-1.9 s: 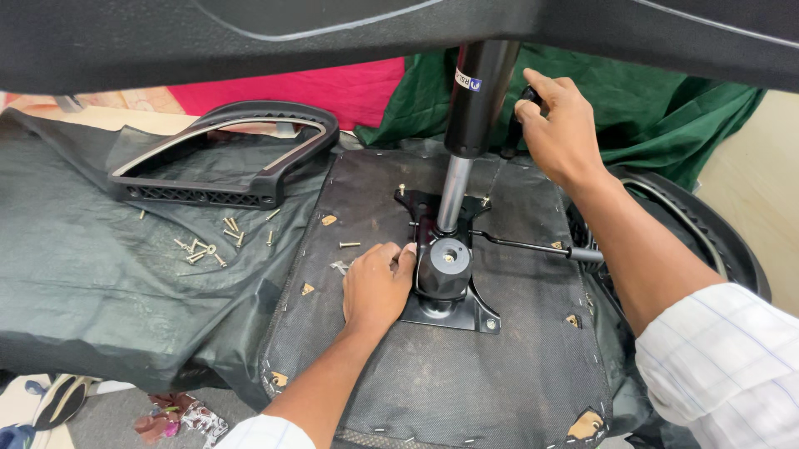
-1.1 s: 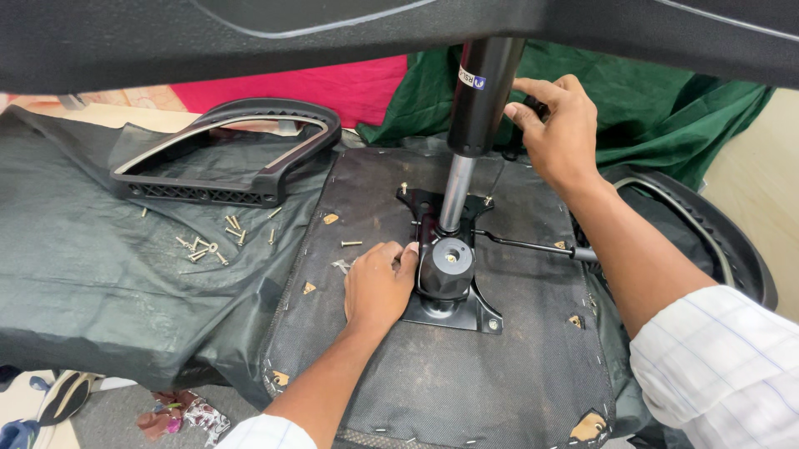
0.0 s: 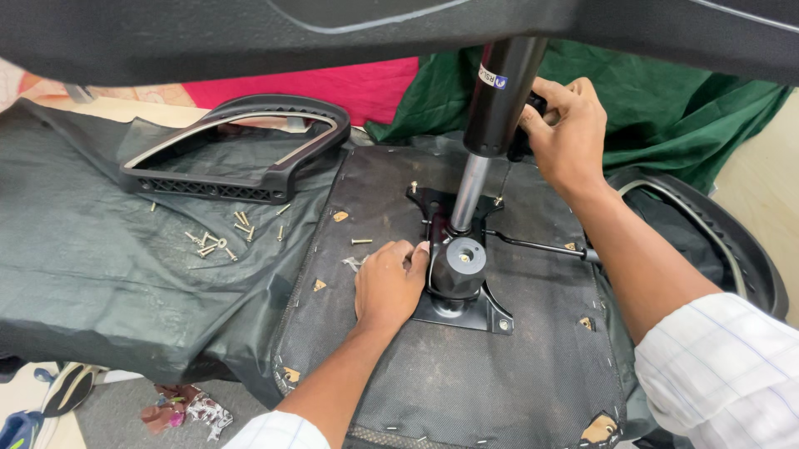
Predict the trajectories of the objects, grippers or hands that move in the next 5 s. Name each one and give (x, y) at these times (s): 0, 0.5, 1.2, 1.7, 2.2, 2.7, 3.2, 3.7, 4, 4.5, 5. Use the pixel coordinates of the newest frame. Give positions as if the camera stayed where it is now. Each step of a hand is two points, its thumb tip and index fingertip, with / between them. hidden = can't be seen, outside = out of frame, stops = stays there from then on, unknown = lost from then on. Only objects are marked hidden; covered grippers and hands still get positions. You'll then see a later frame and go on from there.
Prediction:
black-handled screwdriver: (518, 147) (523, 147) (526, 143) (525, 143) (525, 141) (526, 144) (523, 142) (535, 145) stops
right hand: (518, 108)/(524, 78) (527, 107)/(537, 83) (540, 100)/(539, 68) (537, 98)/(531, 67) (541, 100)/(536, 68) (538, 104)/(539, 75) (530, 98)/(531, 72) (551, 105)/(555, 76) (547, 111)/(558, 82) stops

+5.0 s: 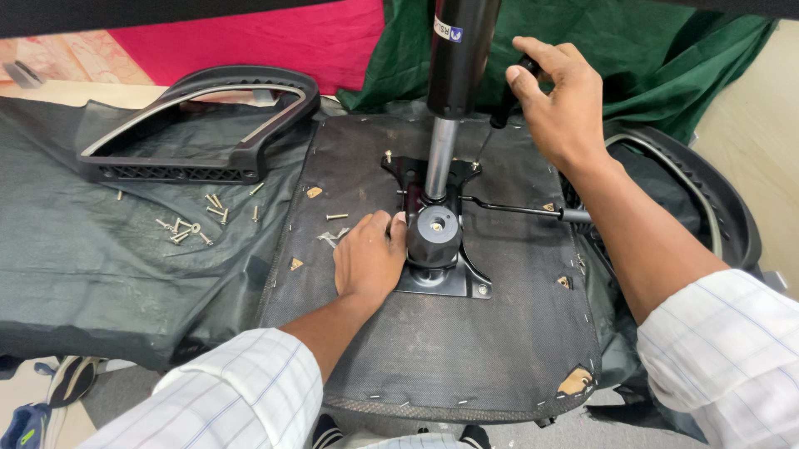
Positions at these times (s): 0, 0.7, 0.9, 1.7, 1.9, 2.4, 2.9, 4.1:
black-handled screwdriver: (504, 111) (507, 107) (498, 109) (490, 107) (487, 109) (493, 108) stops
right hand: (513, 77)/(520, 43) (526, 64)/(522, 33) (503, 66)/(511, 36) (500, 62)/(492, 31) (487, 65)/(488, 36) (488, 61)/(499, 43) (496, 65)/(502, 43) (495, 63)/(504, 43)

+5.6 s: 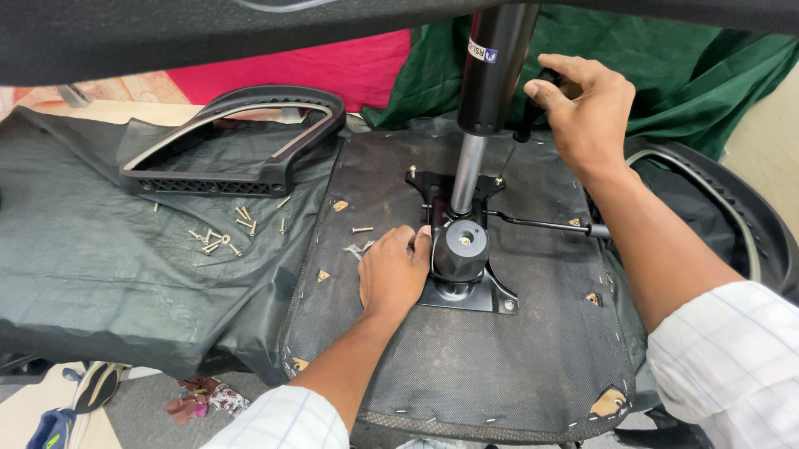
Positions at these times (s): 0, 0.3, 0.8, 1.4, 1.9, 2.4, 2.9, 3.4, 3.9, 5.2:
right hand: (530, 86)/(546, 56) (552, 79)/(546, 68) (545, 99)/(547, 96) (556, 81)/(560, 41) (548, 77)/(555, 50) (535, 77)/(543, 55) (527, 70)/(525, 51) (530, 73)/(532, 58) (534, 81)/(541, 63) (541, 90)/(556, 55)

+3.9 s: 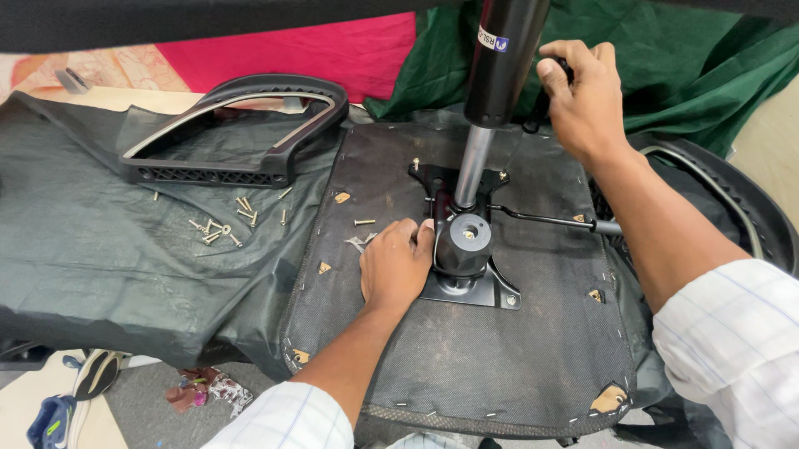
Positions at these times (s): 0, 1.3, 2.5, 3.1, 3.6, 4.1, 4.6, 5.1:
right hand: (540, 71)/(549, 52) (548, 80)/(564, 44) (533, 82)/(534, 44) (542, 80)/(549, 48) (543, 69)/(543, 44) (550, 68)/(556, 43) (547, 76)/(547, 41) (547, 67)/(543, 42)

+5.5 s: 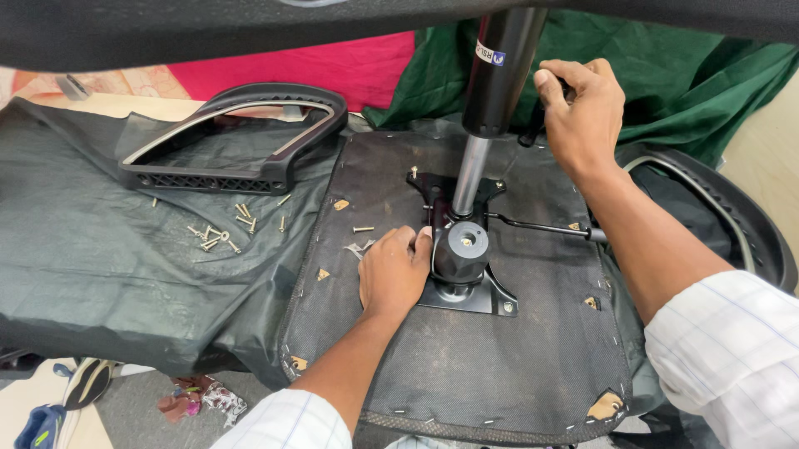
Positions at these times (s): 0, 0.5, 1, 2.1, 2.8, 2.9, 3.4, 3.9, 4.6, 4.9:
right hand: (536, 85)/(543, 74) (543, 99)/(560, 75) (560, 108)/(558, 74) (538, 92)/(555, 68) (542, 82)/(541, 54) (536, 86)/(538, 61) (534, 90)/(521, 56) (519, 90)/(515, 64) (533, 96)/(540, 63) (539, 93)/(546, 56)

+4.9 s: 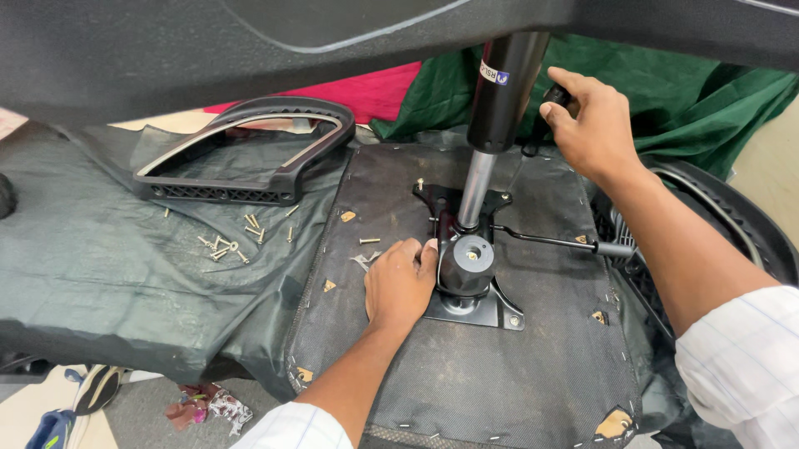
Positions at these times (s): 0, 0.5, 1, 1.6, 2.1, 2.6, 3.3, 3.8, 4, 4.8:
right hand: (546, 107)/(552, 70) (540, 106)/(541, 76) (557, 102)/(556, 74) (551, 100)/(555, 70) (563, 98)/(565, 79) (545, 97)/(555, 68) (552, 101)/(554, 69) (554, 107)/(553, 72) (544, 110)/(555, 78) (528, 111)/(536, 86)

